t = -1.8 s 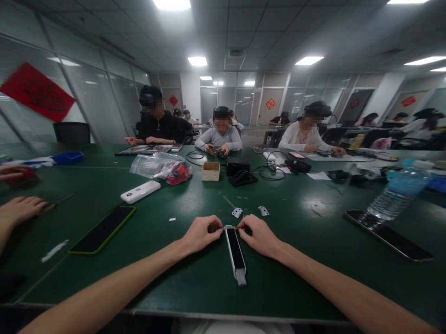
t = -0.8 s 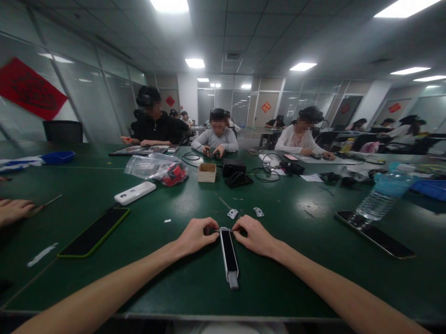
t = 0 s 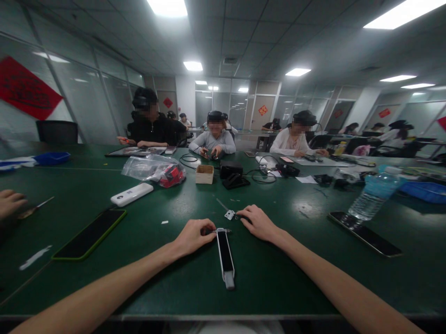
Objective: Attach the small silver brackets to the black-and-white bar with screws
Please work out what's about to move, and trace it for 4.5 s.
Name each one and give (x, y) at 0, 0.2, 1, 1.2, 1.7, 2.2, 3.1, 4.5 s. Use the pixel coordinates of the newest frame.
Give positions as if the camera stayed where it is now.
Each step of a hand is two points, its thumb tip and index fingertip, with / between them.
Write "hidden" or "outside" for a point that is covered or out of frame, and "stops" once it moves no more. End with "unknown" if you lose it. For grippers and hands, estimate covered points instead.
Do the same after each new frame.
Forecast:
small silver bracket: hidden hidden (254, 210) (254, 212) (256, 215) (238, 229) (236, 232) (235, 233)
small silver bracket: (229, 214) (229, 214) (229, 214) (229, 214) (229, 214) (229, 214) (224, 211) (205, 235)
left hand: (217, 234)/(216, 233) (217, 234)/(216, 232) (218, 233)/(217, 232) (218, 234)/(218, 232) (216, 237)/(217, 230) (214, 220)/(213, 215) (229, 219)/(231, 213) (210, 243)/(211, 236)
right hand: (242, 219)/(236, 214) (246, 212)/(241, 208) (253, 214)/(251, 210) (252, 216)/(250, 211) (253, 217)/(253, 215) (234, 235)/(231, 229) (232, 237)/(229, 230) (231, 237)/(228, 230)

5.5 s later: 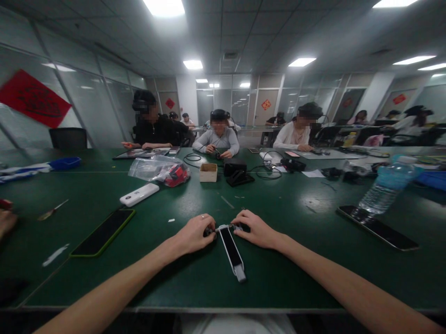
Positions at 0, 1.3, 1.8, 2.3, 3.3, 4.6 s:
right hand: (235, 233)/(231, 226) (237, 230)/(234, 224) (236, 230)/(236, 229) (254, 207)/(251, 208) (244, 223)/(241, 222) (238, 230)/(236, 228)

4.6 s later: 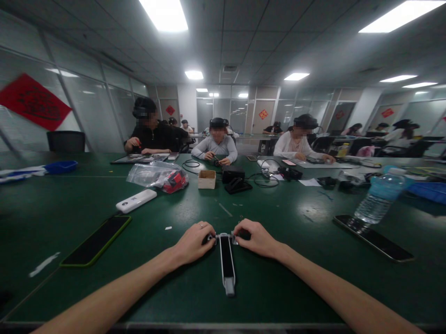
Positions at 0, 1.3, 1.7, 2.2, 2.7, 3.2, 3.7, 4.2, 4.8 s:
right hand: (237, 239)/(234, 237) (236, 238)/(235, 236) (235, 236)/(234, 236) (239, 233)/(235, 232) (242, 235)/(235, 235) (253, 220)/(248, 220) (237, 237)/(236, 237) (237, 236)/(235, 235) (252, 226)/(249, 226)

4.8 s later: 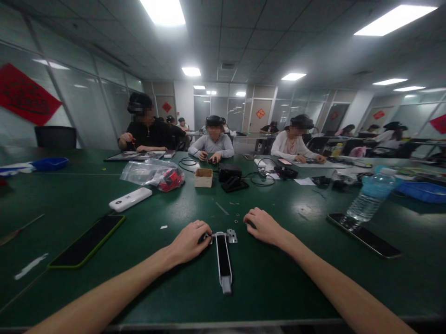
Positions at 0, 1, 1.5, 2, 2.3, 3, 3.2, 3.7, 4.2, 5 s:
left hand: (209, 238)/(212, 237) (209, 238)/(211, 237) (209, 238)/(211, 237) (209, 238)/(211, 237) (210, 238)/(212, 238) (209, 238)/(211, 237) (210, 235)/(213, 233) (219, 245)/(220, 243) (214, 241)/(216, 238) (209, 237)/(211, 237)
right hand: (248, 225)/(245, 225) (240, 227)/(238, 229) (232, 236)/(229, 235) (233, 236)/(229, 235) (233, 236)/(229, 234) (236, 232)/(233, 232) (233, 233)/(230, 234) (226, 244)/(226, 245) (225, 237)/(229, 235) (231, 237)/(230, 237)

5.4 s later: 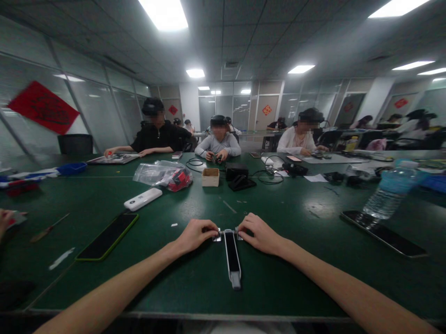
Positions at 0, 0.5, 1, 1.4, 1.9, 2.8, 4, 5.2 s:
right hand: (240, 233)/(238, 234) (239, 234)/(238, 235) (239, 234)/(238, 235) (240, 234)/(239, 235) (239, 234)/(238, 236) (249, 216)/(246, 216) (241, 232)/(238, 233) (268, 224)/(265, 223)

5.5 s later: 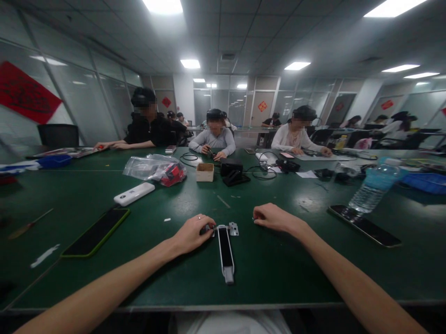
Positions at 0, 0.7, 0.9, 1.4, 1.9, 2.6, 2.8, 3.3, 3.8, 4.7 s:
right hand: (256, 222)/(256, 221) (245, 221)/(244, 223) (236, 227)/(234, 227) (234, 230)/(233, 228) (234, 230)/(232, 228) (234, 229)/(233, 227) (234, 229)/(232, 228) (233, 227)/(231, 228) (234, 230)/(233, 227) (235, 230)/(231, 228)

